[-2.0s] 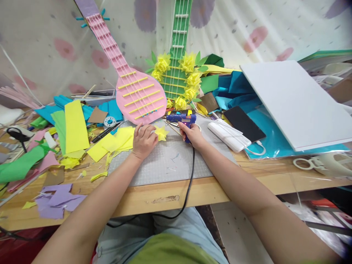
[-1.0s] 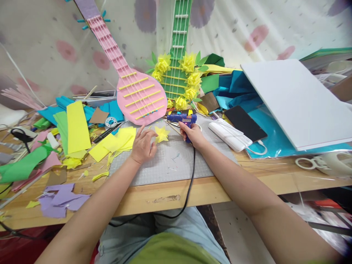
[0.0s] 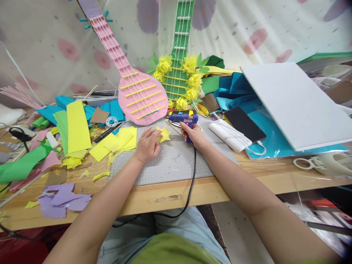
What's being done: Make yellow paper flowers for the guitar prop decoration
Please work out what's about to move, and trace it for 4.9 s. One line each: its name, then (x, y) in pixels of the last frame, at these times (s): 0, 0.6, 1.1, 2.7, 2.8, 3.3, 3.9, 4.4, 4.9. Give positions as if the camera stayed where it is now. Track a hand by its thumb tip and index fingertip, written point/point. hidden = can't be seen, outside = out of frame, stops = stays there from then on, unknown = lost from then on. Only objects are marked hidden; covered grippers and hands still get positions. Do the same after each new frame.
blue hot glue gun: (186, 120) (186, 120) (186, 120) (192, 121) (186, 119) (185, 120) (184, 122) (178, 127) (178, 127)
small yellow paper petal: hidden hidden hidden (148, 138) (148, 138) (148, 138) (147, 134) (151, 131) (152, 130)
left hand: (155, 144)/(164, 133) (156, 146)/(163, 136) (154, 145)/(159, 134) (189, 113)/(190, 107) (157, 112)/(157, 108) (148, 138)/(144, 138) (145, 134)/(141, 130) (151, 132)/(140, 125) (152, 132)/(142, 126)
right hand: (180, 122)/(183, 132) (180, 122)/(184, 133) (180, 122)/(183, 132) (180, 120)/(177, 128) (181, 122)/(180, 130) (180, 124)/(179, 131) (179, 125)/(179, 133) (174, 133)/(177, 137) (174, 132)/(178, 137)

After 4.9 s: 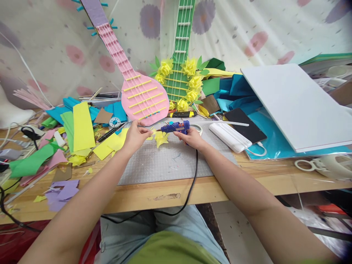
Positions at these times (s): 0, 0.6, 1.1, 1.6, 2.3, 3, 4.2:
blue hot glue gun: (178, 128) (183, 123) (184, 122) (184, 122) (184, 122) (185, 122) (179, 127)
small yellow paper petal: (149, 139) (149, 139) hidden hidden hidden (151, 139) (153, 130)
left hand: (153, 133)/(144, 126) (152, 135)/(145, 128) (155, 138)/(158, 138) (154, 140)/(158, 140) (149, 145)/(160, 137) (149, 138)/(146, 137) (154, 131)/(147, 127)
right hand: (174, 132)/(178, 137) (178, 127)/(182, 134) (179, 126)/(182, 134) (179, 125)/(182, 134) (179, 126)/(182, 134) (179, 125)/(181, 134) (174, 132)/(179, 137)

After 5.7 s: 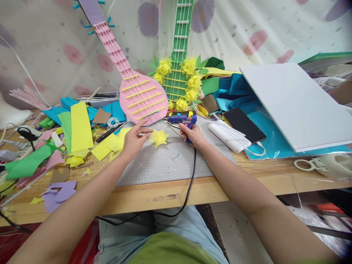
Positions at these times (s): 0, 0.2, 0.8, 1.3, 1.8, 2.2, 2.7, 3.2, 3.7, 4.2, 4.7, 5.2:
left hand: (151, 133)/(147, 121) (153, 134)/(144, 118) (153, 134)/(141, 121) (153, 134)/(143, 121) (154, 134)/(143, 121) (159, 137)/(146, 122) (157, 136)/(154, 123) (154, 135)/(157, 124) (152, 128)/(147, 116) (156, 129)/(151, 122) (143, 128)/(141, 125) (145, 138)/(142, 139)

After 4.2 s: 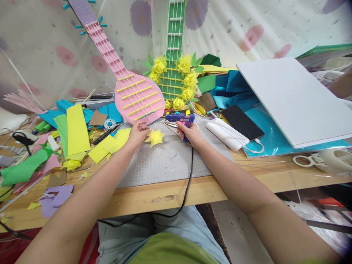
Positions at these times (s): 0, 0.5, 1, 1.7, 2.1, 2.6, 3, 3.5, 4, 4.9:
blue hot glue gun: (183, 119) (184, 118) (184, 119) (176, 125) (174, 127) (174, 126) (175, 126) (184, 119) (189, 117) (201, 117)
small yellow paper petal: hidden (144, 136) (145, 137) (146, 131) (149, 131) (149, 131) (150, 132) (150, 129) (142, 124) (148, 114)
left hand: (153, 130)/(148, 123) (140, 129)/(138, 126) (143, 139)/(139, 140) (145, 133)/(138, 125) (148, 132)/(141, 123) (149, 132)/(141, 124) (151, 134)/(144, 125) (152, 129)/(145, 125) (144, 122)/(138, 122) (149, 130)/(154, 108)
right hand: (177, 122)/(179, 132) (178, 121)/(179, 130) (178, 120)/(180, 131) (171, 130)/(174, 135) (170, 132)/(174, 137) (170, 132)/(175, 135) (171, 131)/(176, 136) (178, 122)/(181, 130) (181, 120)/(183, 126) (196, 117)/(195, 124)

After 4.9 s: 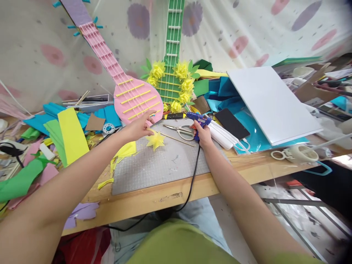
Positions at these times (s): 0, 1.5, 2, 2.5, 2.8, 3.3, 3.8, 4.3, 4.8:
small yellow paper petal: (151, 120) (157, 133) hidden hidden hidden hidden hidden hidden hidden
left hand: (153, 135)/(156, 113) (155, 136)/(164, 124) (156, 135)/(161, 120) (147, 145)/(148, 132) (148, 148)/(153, 132) (150, 149)/(156, 134) (149, 149)/(155, 132) (136, 144)/(133, 132) (115, 132)/(110, 128)
right hand: (195, 120)/(193, 126) (194, 120)/(192, 127) (194, 120)/(192, 127) (194, 120)/(192, 127) (194, 121)/(192, 127) (194, 121)/(192, 127) (193, 122)/(190, 128) (193, 124)/(198, 127) (196, 130)/(201, 130)

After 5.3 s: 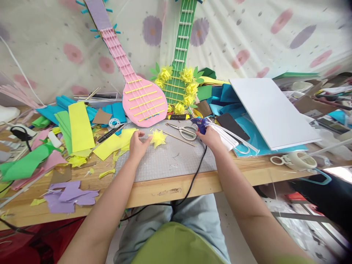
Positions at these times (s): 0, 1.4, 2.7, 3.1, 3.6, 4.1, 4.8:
yellow paper flower: (158, 138) (154, 137) (164, 133) (154, 135) (153, 135) (152, 136) (143, 133)
left hand: (151, 137)/(144, 135) (153, 135)/(146, 130) (146, 134)/(151, 133) (150, 134)/(157, 132) (149, 134)/(154, 133) (150, 134)/(153, 132) (138, 132)/(144, 128)
right hand: (197, 132)/(204, 130) (154, 136)/(158, 127) (165, 134)/(168, 127) (156, 136)/(160, 128) (156, 135)/(160, 126) (157, 134)/(155, 136) (194, 134)/(195, 137)

